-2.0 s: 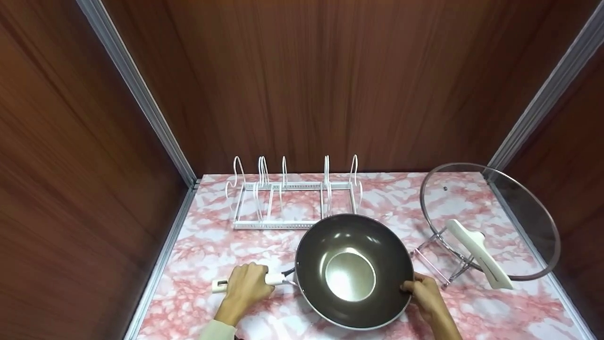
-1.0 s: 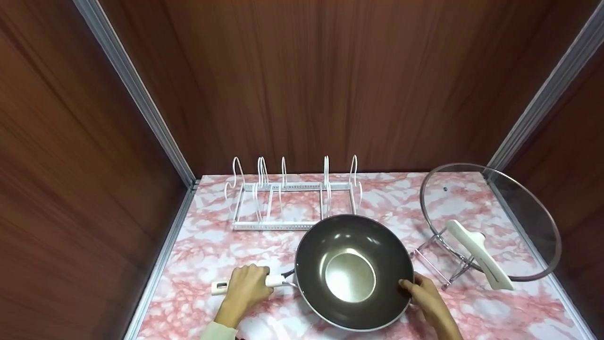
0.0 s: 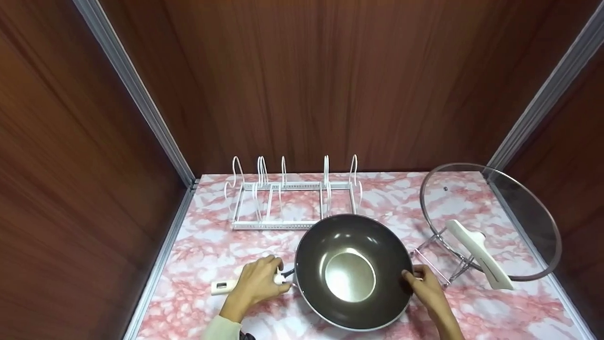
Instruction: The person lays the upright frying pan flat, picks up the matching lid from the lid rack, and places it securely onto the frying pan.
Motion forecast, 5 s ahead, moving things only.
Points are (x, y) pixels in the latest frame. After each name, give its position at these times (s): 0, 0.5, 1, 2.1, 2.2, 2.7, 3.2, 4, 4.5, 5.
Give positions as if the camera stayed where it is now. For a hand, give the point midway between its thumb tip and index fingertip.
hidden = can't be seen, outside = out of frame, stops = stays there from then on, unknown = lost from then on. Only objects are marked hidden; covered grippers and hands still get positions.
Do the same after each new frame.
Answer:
left hand: (291, 273) (301, 261) (317, 250) (349, 234) (353, 233) (366, 230) (384, 231) (404, 227) (411, 225) (415, 229)
right hand: (410, 267) (416, 266) (419, 261) (414, 253) (414, 253) (417, 250) (419, 247) (424, 235) (432, 229) (439, 229)

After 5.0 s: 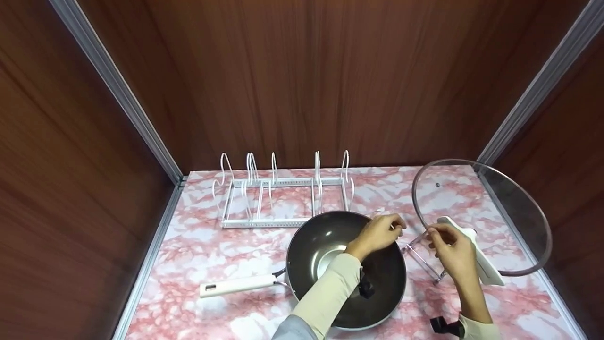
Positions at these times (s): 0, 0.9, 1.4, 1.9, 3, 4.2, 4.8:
left hand: (408, 224) (418, 226) (424, 227) (431, 229) (437, 231) stops
right hand: (432, 224) (456, 226) (468, 230) (474, 235) (480, 240) (469, 244) (470, 245)

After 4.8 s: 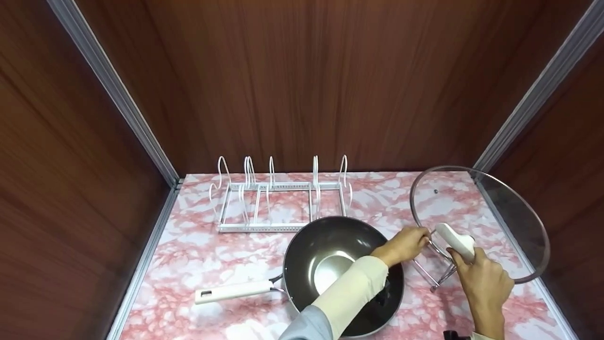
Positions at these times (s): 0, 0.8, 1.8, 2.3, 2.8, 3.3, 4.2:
glass pan lid with white handle: (479, 225) (480, 225) (486, 224) (492, 221) (498, 217) (502, 213) (508, 209)
right hand: (467, 251) (469, 250) (472, 246) (476, 248) (482, 243) (485, 239) (492, 236)

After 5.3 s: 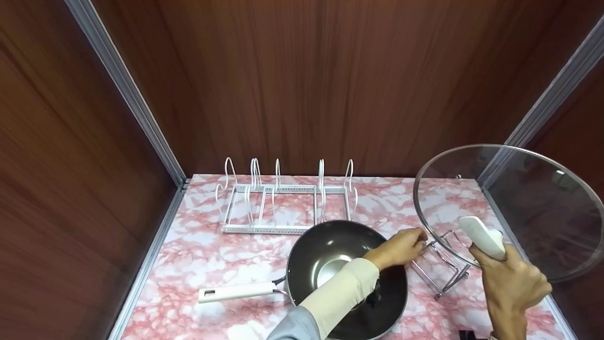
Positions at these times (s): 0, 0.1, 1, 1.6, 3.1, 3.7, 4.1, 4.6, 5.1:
glass pan lid with white handle: (511, 213) (510, 213) (501, 212) (487, 213) (446, 220) (434, 223) (425, 224) (418, 227) (416, 229)
left hand: (430, 238) (429, 238) (415, 232) (390, 233) (334, 240) (308, 245) (295, 251) (283, 263) (276, 281)
right hand: (493, 240) (494, 240) (487, 245) (481, 246) (456, 249) (446, 251) (439, 252) (432, 251) (429, 251)

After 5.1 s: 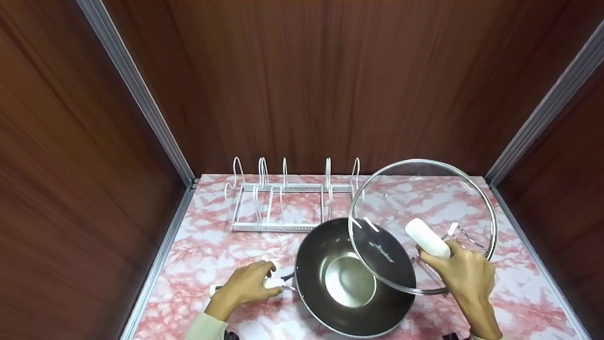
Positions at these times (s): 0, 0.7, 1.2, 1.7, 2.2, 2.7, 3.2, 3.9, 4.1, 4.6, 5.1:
glass pan lid with white handle: (423, 227) (415, 232) (409, 236) (401, 238) (394, 241) (388, 245) (385, 249) (379, 254) (378, 256) (373, 260) (370, 262)
left hand: (284, 278) (272, 289) stops
right hand: (436, 248) (430, 253) (424, 255) (417, 254) (412, 256) (404, 256) (401, 258) (396, 263) (395, 264) stops

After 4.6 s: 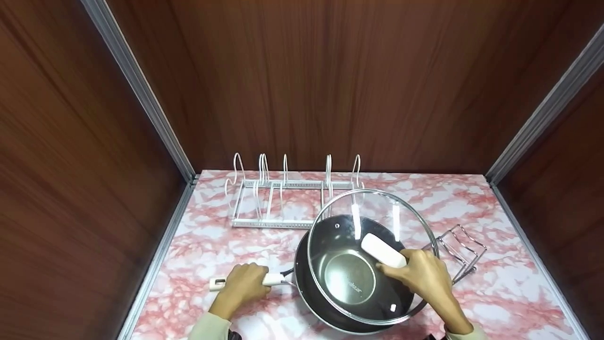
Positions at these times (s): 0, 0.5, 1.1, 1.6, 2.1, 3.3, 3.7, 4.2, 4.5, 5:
glass pan lid with white handle: (373, 257) (370, 259) (364, 264) (361, 266) (358, 269) (354, 274) stops
right hand: (393, 263) (391, 264) (384, 266) (380, 265) (377, 263) (371, 272) stops

